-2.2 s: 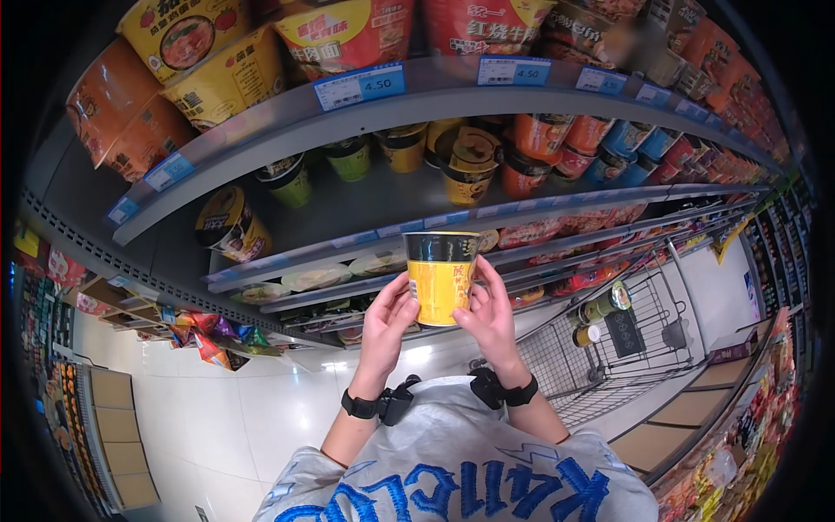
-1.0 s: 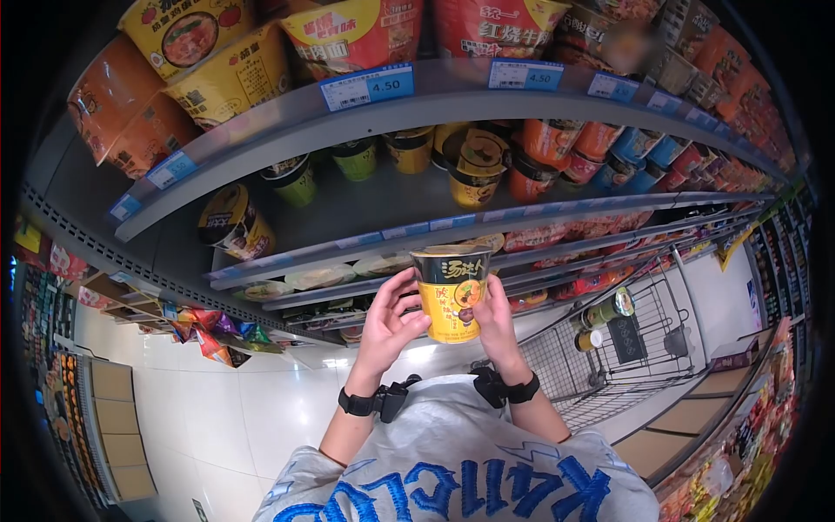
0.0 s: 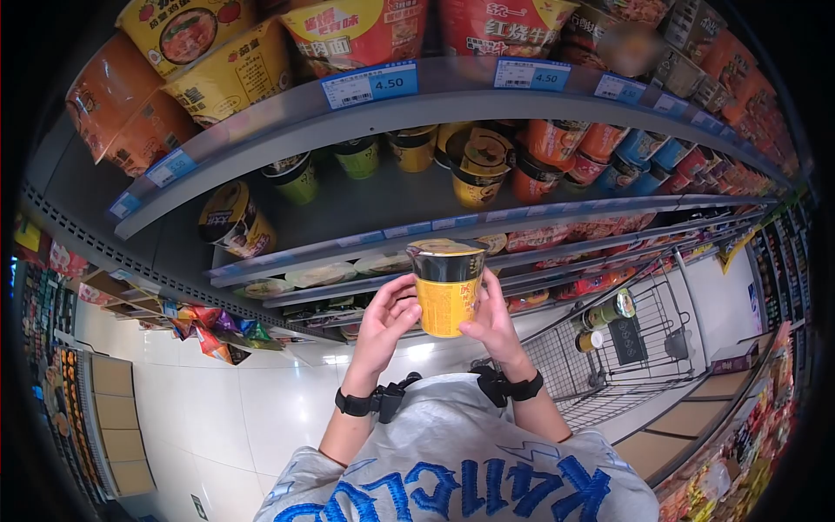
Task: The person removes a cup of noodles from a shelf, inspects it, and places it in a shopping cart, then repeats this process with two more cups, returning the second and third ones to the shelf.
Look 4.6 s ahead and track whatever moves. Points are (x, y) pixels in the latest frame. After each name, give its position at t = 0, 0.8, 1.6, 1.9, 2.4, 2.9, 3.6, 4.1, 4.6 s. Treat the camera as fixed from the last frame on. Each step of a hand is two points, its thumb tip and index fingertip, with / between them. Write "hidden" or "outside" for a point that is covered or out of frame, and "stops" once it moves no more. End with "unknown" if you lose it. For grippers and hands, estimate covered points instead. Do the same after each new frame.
yellow and black noodle cup: (447, 287) (443, 298) (429, 278) (426, 272) (433, 274) (414, 224) (415, 175) stops
left hand: (421, 311)/(413, 276) (428, 328)/(419, 284) (421, 313)/(375, 255) (383, 287)/(384, 264) (398, 289)/(399, 278) (420, 272)/(357, 200) (408, 208)/(380, 177) (387, 219)/(364, 186) (523, 330)/(528, 312)
right hand: (461, 327)/(473, 263) (479, 305)/(457, 280) (467, 310)/(465, 269) (472, 308)/(461, 263) (475, 305)/(466, 263) (462, 264)/(455, 223) (432, 220)/(447, 185) (451, 260)/(465, 225) (535, 364)/(550, 348)

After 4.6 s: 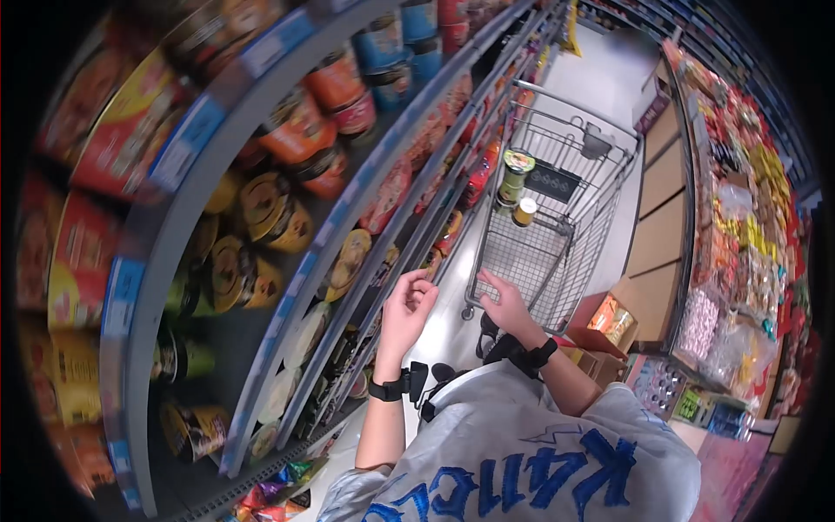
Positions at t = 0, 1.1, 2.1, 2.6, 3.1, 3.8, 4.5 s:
yellow and black noodle cup: (524, 211) (524, 211) (524, 274) (452, 307) (361, 353) (361, 355) (361, 360)
left hand: (436, 292)/(427, 273) (529, 217)/(520, 218) (516, 266)/(514, 268) (430, 325)/(431, 324) (353, 411)/(322, 385) (370, 418)/(325, 392) (372, 408)/(328, 387)
right hand: (484, 295)/(483, 270) (539, 207)/(543, 212) (544, 266)/(541, 265) (473, 315)/(471, 282) (373, 407)/(359, 335) (386, 393)/(357, 332) (382, 381)/(354, 345)

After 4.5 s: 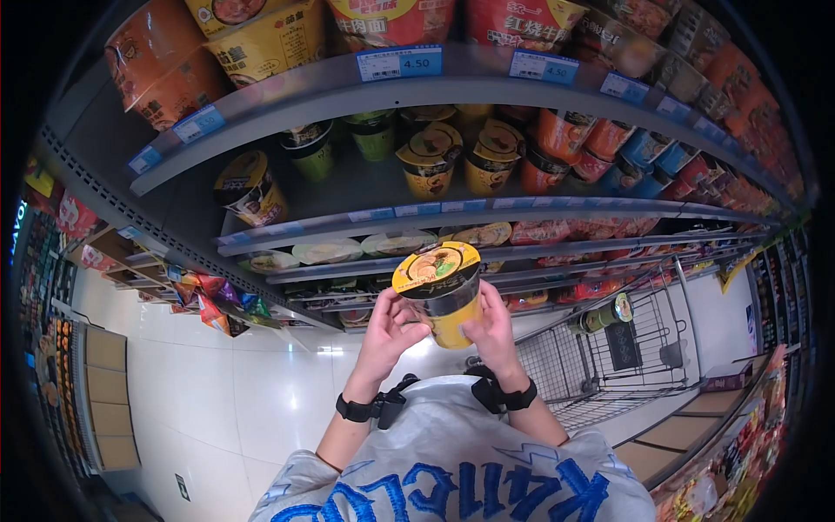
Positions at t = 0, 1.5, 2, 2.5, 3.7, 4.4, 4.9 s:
yellow and black noodle cup: (444, 295) (429, 285) (446, 289) (442, 276) (450, 158) (431, 133) (430, 130)
left hand: (425, 328)/(410, 283) (396, 310)/(391, 278) (409, 329)/(411, 283) (414, 322)/(407, 277) (436, 198)/(408, 149) (417, 148)/(393, 112) (393, 177)/(377, 136)
right hand: (465, 319)/(464, 280) (464, 320)/(466, 281) (460, 320)/(475, 275) (462, 320)/(479, 267) (456, 215)/(498, 153) (445, 146)/(471, 109) (459, 199)/(485, 155)

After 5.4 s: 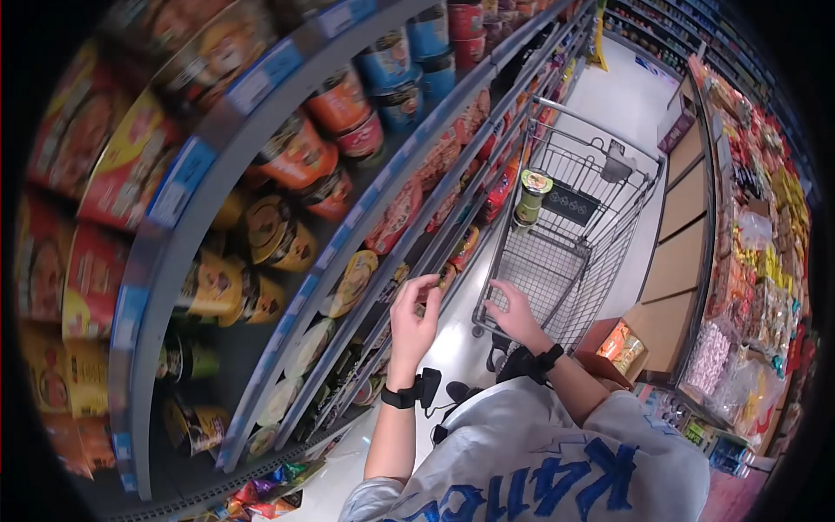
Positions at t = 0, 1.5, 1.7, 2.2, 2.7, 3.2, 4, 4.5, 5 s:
green and black noodle cup: (534, 188) (547, 192) (526, 213) (386, 343) (297, 428) (279, 438) (286, 430) (275, 437) (276, 435)
left hand: (437, 291)/(435, 279) (532, 213)/(527, 199) (518, 240)/(505, 216) (387, 386)/(355, 350) (298, 475)/(266, 449) (292, 465)/(268, 446) (298, 459)/(279, 430) (290, 469)/(273, 436) (282, 465)/(261, 443)
right hand: (489, 303)/(493, 280) (553, 204)/(560, 197) (534, 235)/(546, 222) (414, 388)/(416, 338) (321, 452)/(308, 387) (297, 430)/(286, 402) (313, 413)/(292, 400) (312, 444)/(290, 413) (308, 440)/(286, 407)

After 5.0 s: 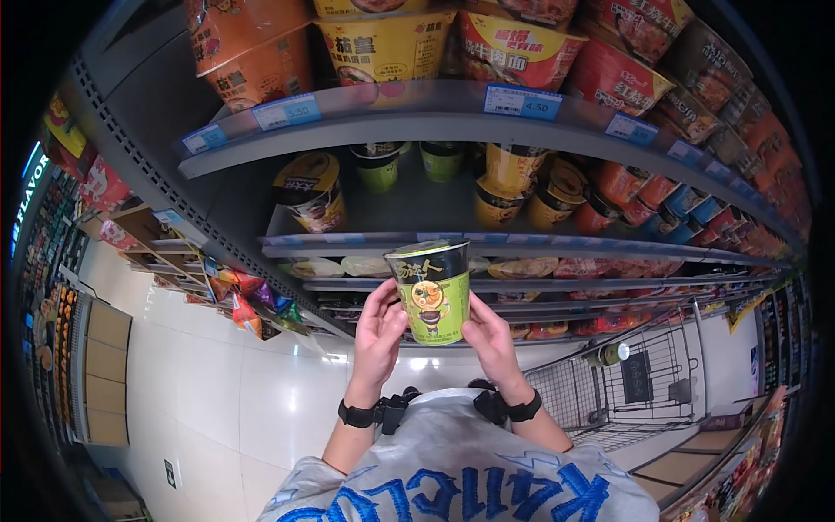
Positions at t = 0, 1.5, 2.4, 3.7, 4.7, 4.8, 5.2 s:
green and black noodle cup: (433, 291) (456, 311) (453, 309) (439, 299) (430, 240) (424, 220) (426, 187)
left hand: (402, 314)/(393, 279) (437, 337)/(420, 288) (448, 346)/(431, 295) (382, 300)/(397, 286) (422, 278)/(374, 212) (421, 265)/(384, 203) (419, 223)/(392, 186)
right hand: (462, 323)/(463, 285) (484, 327)/(478, 285) (475, 340)/(478, 294) (464, 337)/(471, 285) (453, 290)/(471, 232) (453, 265)/(468, 215) (444, 227)/(461, 198)

